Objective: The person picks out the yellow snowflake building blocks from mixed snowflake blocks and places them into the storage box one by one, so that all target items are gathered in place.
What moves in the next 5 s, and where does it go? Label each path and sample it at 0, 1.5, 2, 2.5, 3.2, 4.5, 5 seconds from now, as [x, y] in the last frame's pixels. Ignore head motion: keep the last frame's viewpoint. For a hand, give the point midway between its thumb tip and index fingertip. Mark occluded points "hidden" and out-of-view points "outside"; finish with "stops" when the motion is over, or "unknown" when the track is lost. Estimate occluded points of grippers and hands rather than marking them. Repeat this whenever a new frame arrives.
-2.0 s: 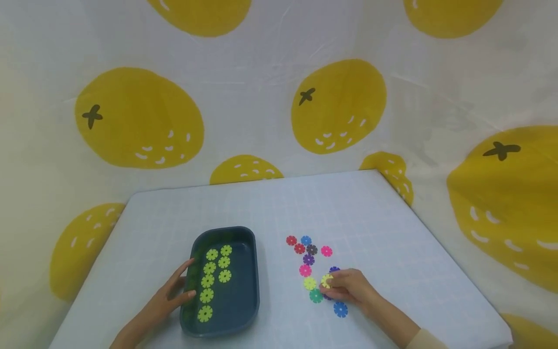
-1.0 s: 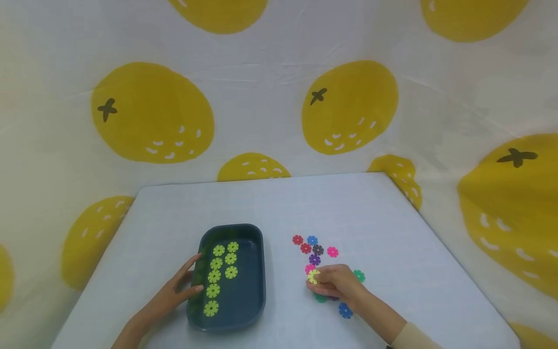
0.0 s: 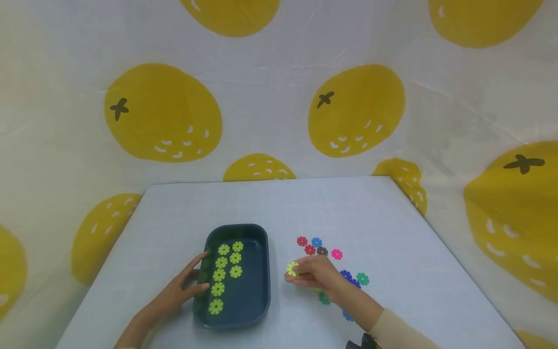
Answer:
yellow snowflake block: [293, 269] [267, 277] [262, 277] [254, 274] [243, 271] [221, 264] [225, 269]
right hand: [289, 268] [262, 278] [258, 277] [249, 275] [237, 272] [217, 267] [220, 267]

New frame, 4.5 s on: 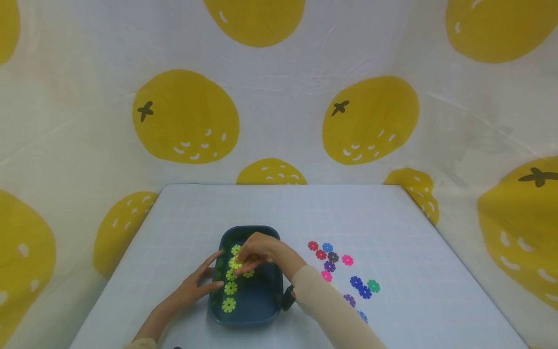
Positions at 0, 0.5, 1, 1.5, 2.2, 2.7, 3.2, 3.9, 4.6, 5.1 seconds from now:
yellow snowflake block: [235, 263] [238, 268] [244, 277] [249, 285] stops
right hand: [232, 265] [234, 265] [242, 279] [247, 286] [241, 274] [287, 269] [332, 287] [328, 293] [332, 292] [334, 290]

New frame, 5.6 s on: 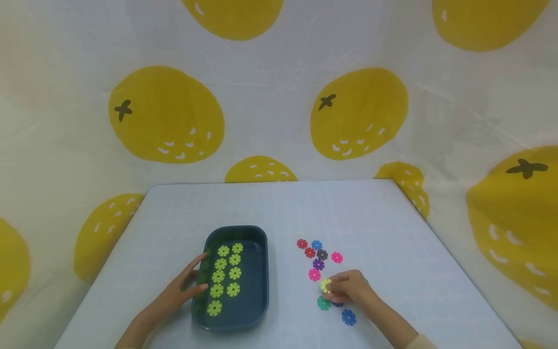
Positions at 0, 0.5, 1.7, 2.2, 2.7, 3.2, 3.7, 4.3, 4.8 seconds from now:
yellow snowflake block: [327, 286] [324, 290] [312, 290] [307, 288] [299, 289] [292, 289] [290, 286] [266, 276] [248, 275]
right hand: [328, 288] [327, 293] [314, 294] [308, 292] [298, 292] [290, 292] [288, 287] [263, 276] [245, 276]

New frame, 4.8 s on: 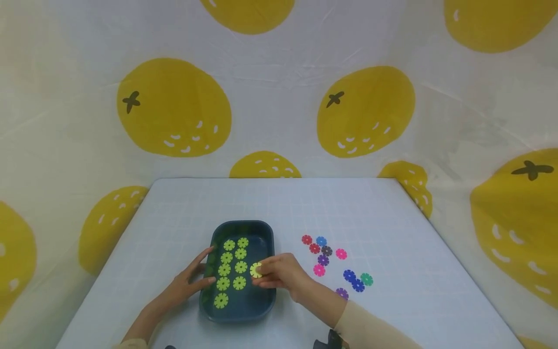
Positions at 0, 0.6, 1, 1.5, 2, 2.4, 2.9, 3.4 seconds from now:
yellow snowflake block: [256, 269] [256, 270] [246, 271] [243, 271] [232, 263] [229, 260] [236, 273] [244, 291]
right hand: [253, 270] [251, 271] [241, 272] [238, 271] [227, 265] [225, 262] [232, 275] [241, 292]

